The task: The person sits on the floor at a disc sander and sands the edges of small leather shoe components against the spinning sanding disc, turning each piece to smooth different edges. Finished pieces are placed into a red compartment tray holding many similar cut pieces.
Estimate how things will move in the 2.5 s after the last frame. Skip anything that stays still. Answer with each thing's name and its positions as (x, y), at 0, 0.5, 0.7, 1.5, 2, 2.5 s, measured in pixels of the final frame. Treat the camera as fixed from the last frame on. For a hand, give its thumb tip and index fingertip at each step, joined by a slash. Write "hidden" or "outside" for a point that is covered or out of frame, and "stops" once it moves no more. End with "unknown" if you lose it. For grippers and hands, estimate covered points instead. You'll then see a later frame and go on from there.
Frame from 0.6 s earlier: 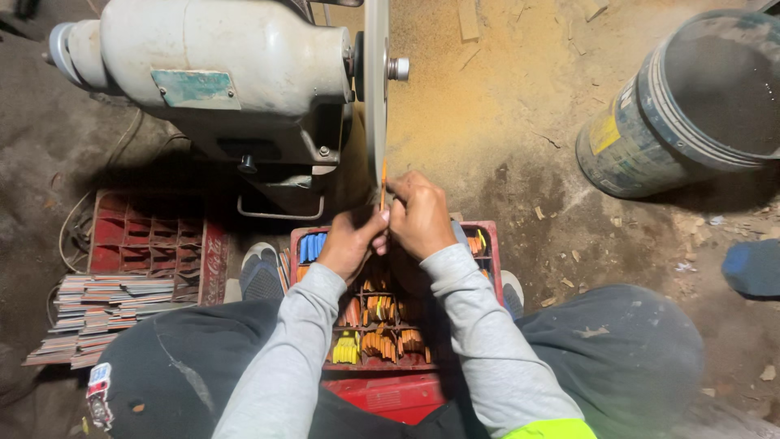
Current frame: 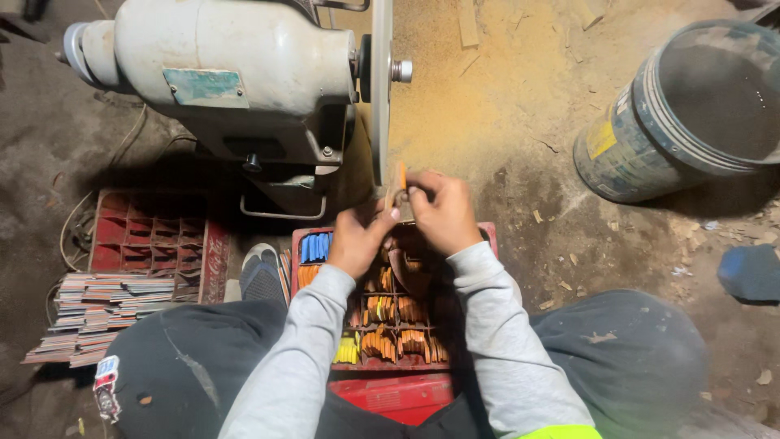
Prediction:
curved orange leather piece: (396, 188) (388, 177) (388, 218) (395, 244) (402, 216) (386, 174)
left hand: (398, 211)/(392, 201) (390, 200)/(394, 202) (390, 233)/(376, 218) (383, 267)/(370, 242) (403, 240)/(400, 227) (389, 201)/(389, 207)
right hand: (417, 192)/(404, 179) (406, 186)/(390, 163) (412, 216)/(401, 211) (428, 250)/(418, 234) (427, 213)/(410, 205) (408, 184)/(389, 162)

